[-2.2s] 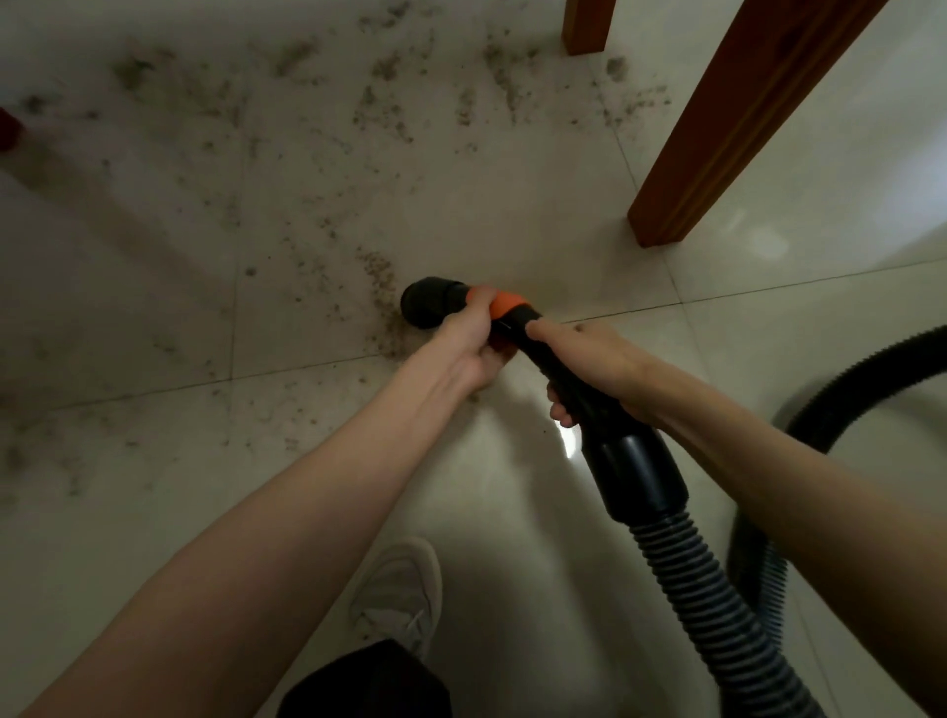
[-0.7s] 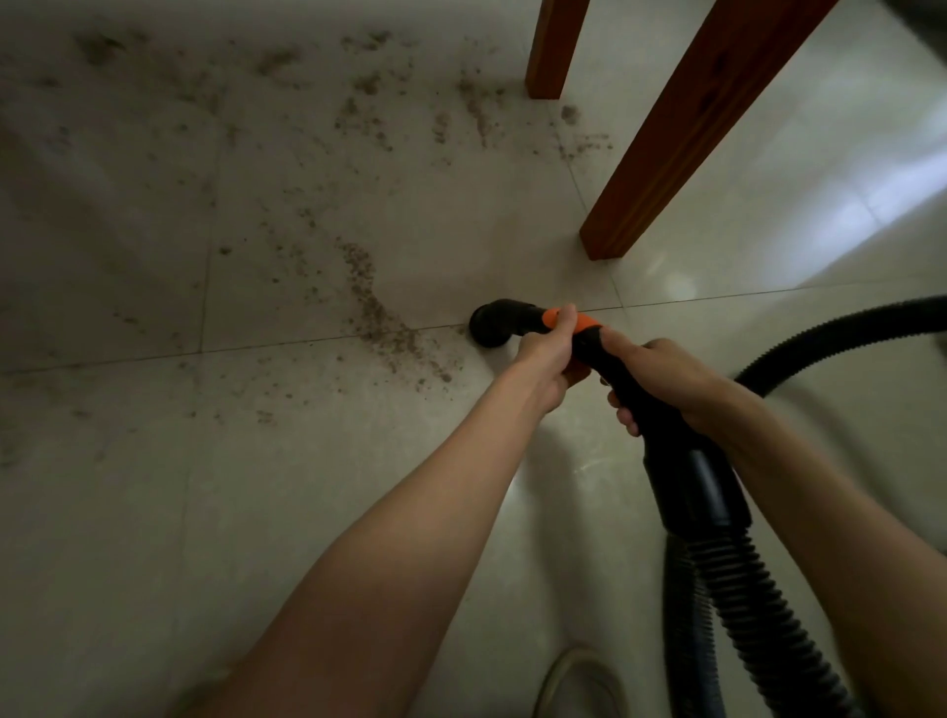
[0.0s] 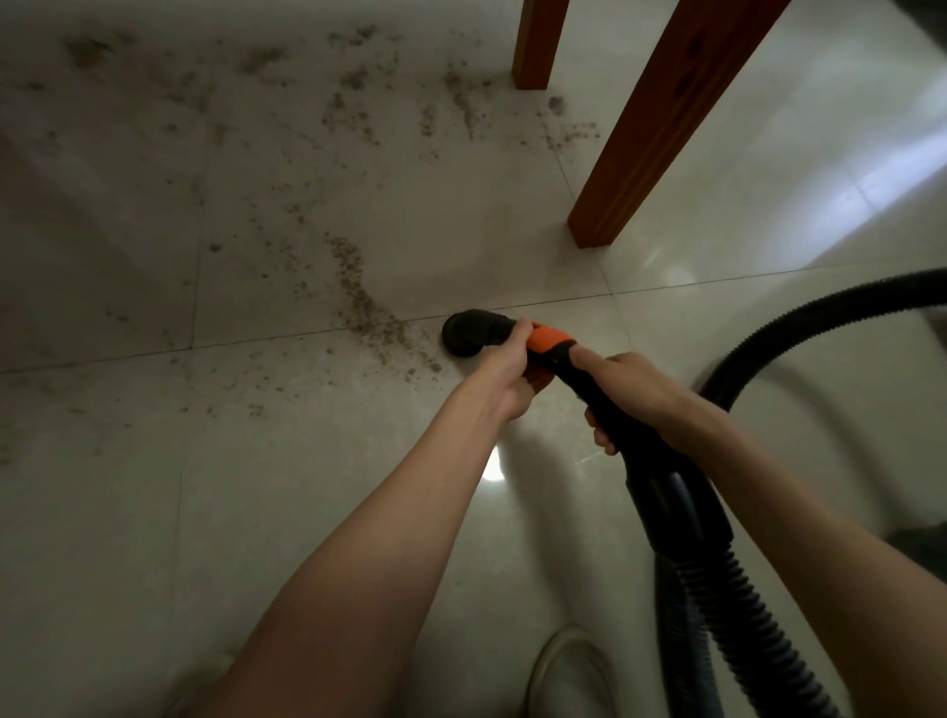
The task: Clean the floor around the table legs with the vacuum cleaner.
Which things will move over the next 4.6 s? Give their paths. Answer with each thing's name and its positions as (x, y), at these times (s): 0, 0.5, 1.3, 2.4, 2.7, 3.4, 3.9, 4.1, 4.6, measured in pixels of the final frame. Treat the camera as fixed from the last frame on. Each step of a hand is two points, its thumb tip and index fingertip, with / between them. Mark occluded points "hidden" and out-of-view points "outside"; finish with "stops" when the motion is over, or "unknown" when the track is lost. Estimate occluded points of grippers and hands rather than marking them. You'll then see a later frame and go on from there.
black vacuum cleaner hose with handle and brush nozzle: (638, 443) (718, 512) (624, 441) (497, 308) (480, 286) (490, 263) (514, 303) (533, 331) (579, 406)
left hand: (534, 321)/(528, 348) (599, 384)/(598, 407) (516, 330)/(520, 355) (407, 224)/(417, 250) (393, 202)/(406, 231) (389, 200)/(406, 226) (407, 236)/(424, 259) (422, 262)/(437, 280) (461, 317)/(474, 335)
right hand: (567, 353)/(574, 398) (605, 407)/(630, 458) (520, 350)/(544, 398) (403, 234)/(428, 278) (381, 209)/(411, 255) (379, 202)/(408, 244) (398, 240)/(430, 280) (415, 266)/(447, 306) (464, 330)/(495, 376)

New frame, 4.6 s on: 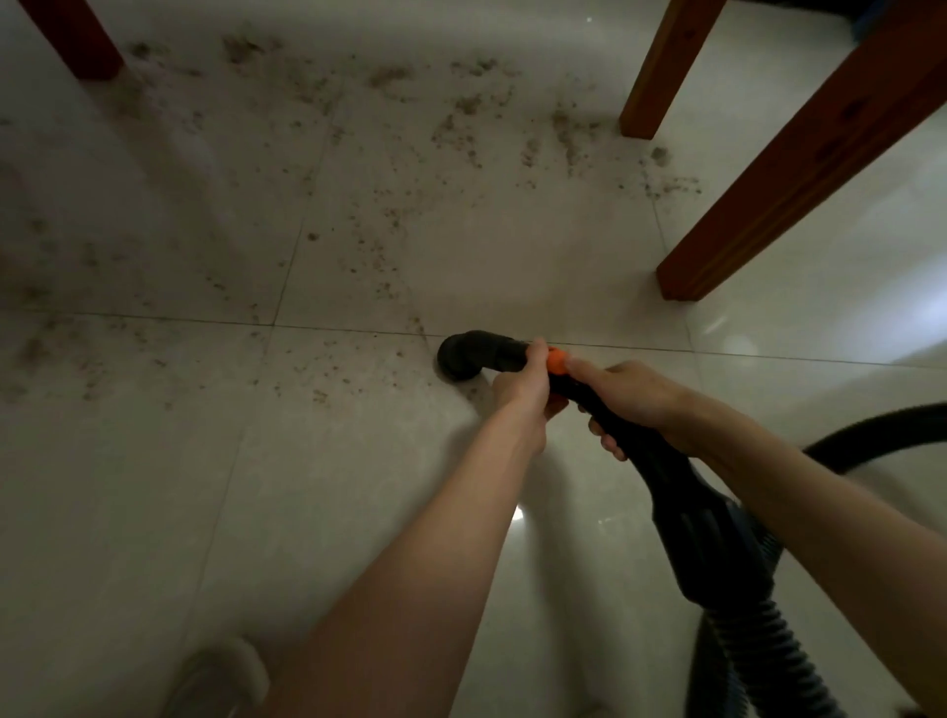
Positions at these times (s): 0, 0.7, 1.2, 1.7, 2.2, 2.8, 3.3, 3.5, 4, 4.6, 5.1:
black vacuum cleaner hose with handle and brush nozzle: (661, 463) (795, 537) (720, 524) (668, 520) (608, 493) (614, 457) (570, 420) (564, 418) (613, 445) (577, 428) (543, 397)
left hand: (546, 345)/(554, 366) (646, 397)/(642, 420) (566, 397)/(577, 417) (524, 393)/(544, 417) (483, 372)/(504, 393) (514, 330)/(524, 356) (479, 298)/(495, 322) (468, 299)/(484, 325) (510, 327)/(524, 353) (486, 305)/(497, 330) (460, 283)/(470, 311)
right hand: (554, 359)/(576, 412) (663, 415)/(681, 477) (573, 412)/(608, 470) (533, 410)/(562, 464) (489, 385)/(510, 435) (521, 349)/(537, 399) (485, 310)/(500, 361) (476, 312)/(492, 362) (519, 345)/(530, 398) (490, 319)/(499, 370) (465, 296)/(476, 342)

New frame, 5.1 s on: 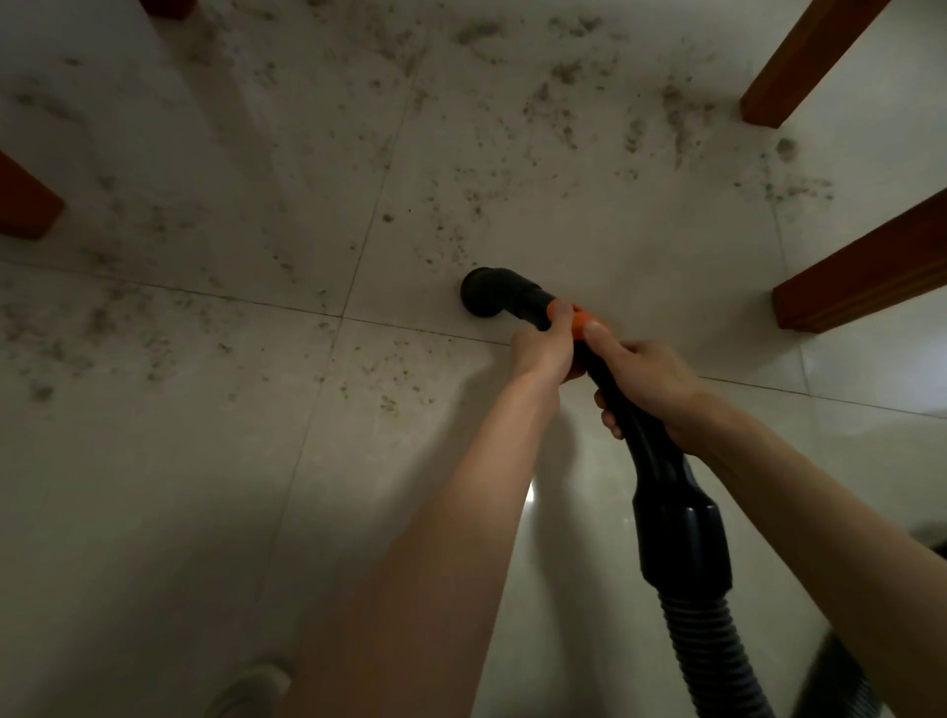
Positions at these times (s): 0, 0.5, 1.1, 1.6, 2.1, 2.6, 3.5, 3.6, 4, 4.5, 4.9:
black vacuum cleaner hose with handle and brush nozzle: (654, 452) (597, 429) (679, 432) (691, 411) (584, 381) (542, 374) (577, 357) (571, 350) (524, 347) (489, 336) (503, 332)
left hand: (565, 302)/(566, 330) (507, 284)/(513, 309) (613, 285)/(604, 309) (656, 263)/(644, 288) (520, 247)/(524, 275) (461, 241)/(474, 265) (536, 219)/(564, 244) (529, 213)/(556, 241) (459, 217)/(478, 242) (432, 197)/(453, 227) (459, 191)/(486, 223)
right hand: (580, 325)/(579, 375) (516, 296)/(525, 354) (631, 301)/(629, 356) (660, 283)/(652, 338) (527, 255)/(534, 316) (468, 256)/(479, 311) (549, 244)/(542, 299) (542, 238)/(535, 293) (474, 234)/(477, 290) (445, 216)/(440, 273) (467, 212)/(463, 267)

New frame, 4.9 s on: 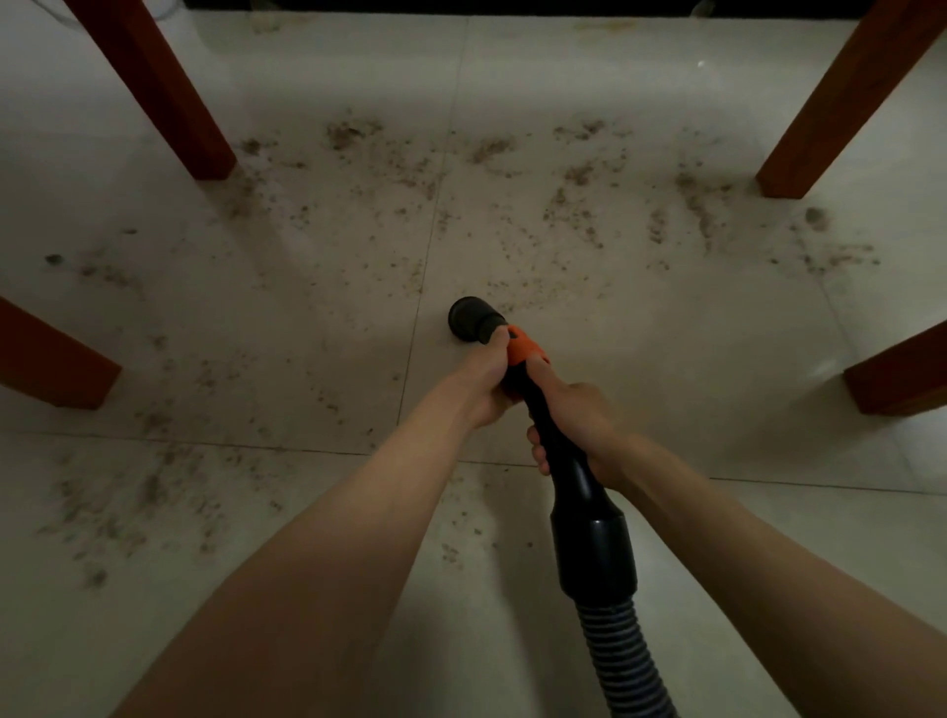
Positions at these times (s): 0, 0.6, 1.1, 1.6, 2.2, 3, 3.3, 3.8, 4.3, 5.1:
black vacuum cleaner hose with handle and brush nozzle: (571, 475) (510, 442) (570, 468) (578, 437) (623, 420) (642, 427) (690, 432) (764, 430) (714, 398) (659, 373)
left hand: (504, 327)/(533, 351) (479, 299)/(499, 314) (531, 330)/(547, 343) (536, 296)/(558, 321) (580, 297)/(588, 319) (588, 288)/(605, 317) (648, 295)/(640, 320) (749, 303)/(717, 330) (693, 282)/(676, 305) (647, 262)/(639, 285)
right hand: (521, 359)/(522, 413) (482, 326)/(474, 376) (535, 350)/(527, 406) (543, 320)/(533, 378) (589, 310)/(574, 365) (594, 327)/(602, 363) (652, 326)/(652, 363) (743, 325)/(722, 367) (693, 296)/(673, 340) (642, 279)/(634, 319)

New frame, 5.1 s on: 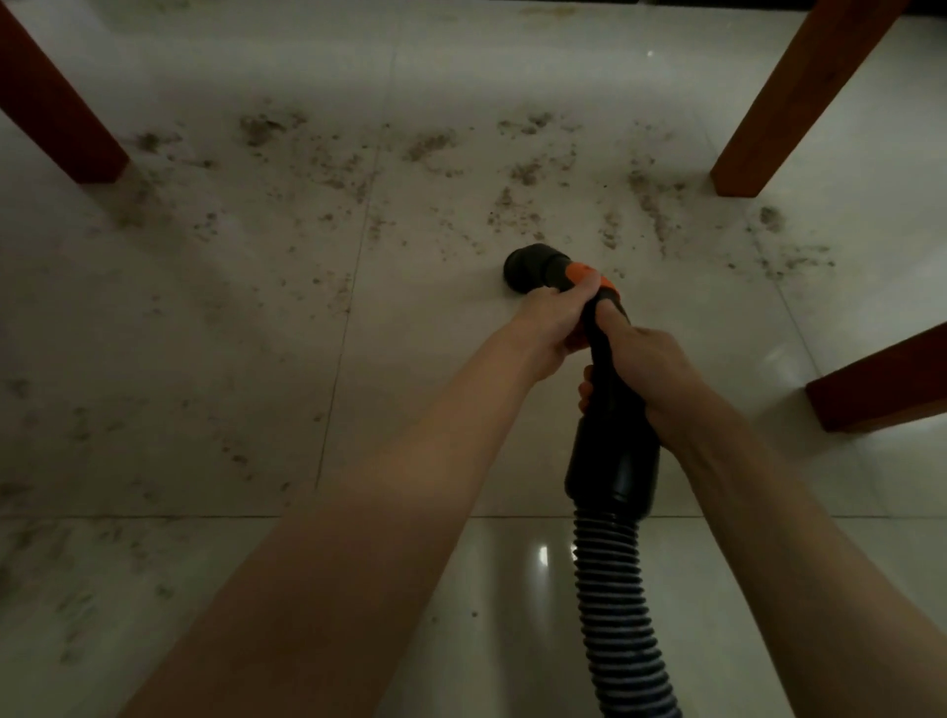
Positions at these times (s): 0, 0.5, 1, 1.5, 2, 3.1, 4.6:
black vacuum cleaner hose with handle and brush nozzle: (614, 410) (594, 430) (701, 462) (690, 477) (694, 551) outside outside
left hand: (596, 280)/(590, 304) (550, 290)/(535, 317) (665, 311)/(644, 339) (634, 332)/(626, 348) (592, 368)/(595, 395) (775, 603)/(771, 629) (530, 698)/(587, 717)
right hand: (590, 304)/(583, 352) (550, 320)/(540, 372) (659, 345)/(647, 394) (635, 364)/(628, 422) (621, 444)/(627, 489) (796, 672)/outside outside

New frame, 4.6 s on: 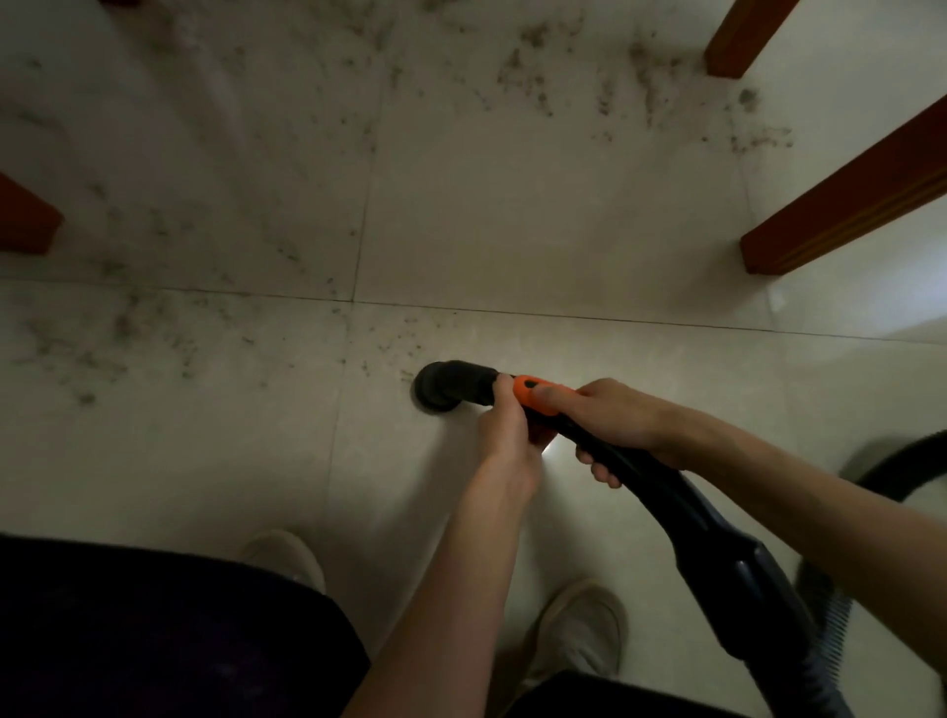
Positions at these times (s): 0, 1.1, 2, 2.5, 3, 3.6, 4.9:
black vacuum cleaner hose with handle and brush nozzle: (673, 500) (621, 407) (627, 446) (584, 369) (580, 371) (568, 390) (513, 274)
left hand: (512, 376)/(546, 392) (498, 298)/(508, 315) (466, 356)/(494, 368) (462, 262)/(483, 277) (454, 281)/(471, 294) (430, 300)/(454, 310) (402, 192)/(419, 212)
right hand: (523, 390)/(554, 440) (488, 309)/(520, 359) (463, 371)/(502, 421) (460, 275)/(492, 325) (448, 290)/(480, 341) (424, 310)/(459, 359) (389, 192)/(416, 248)

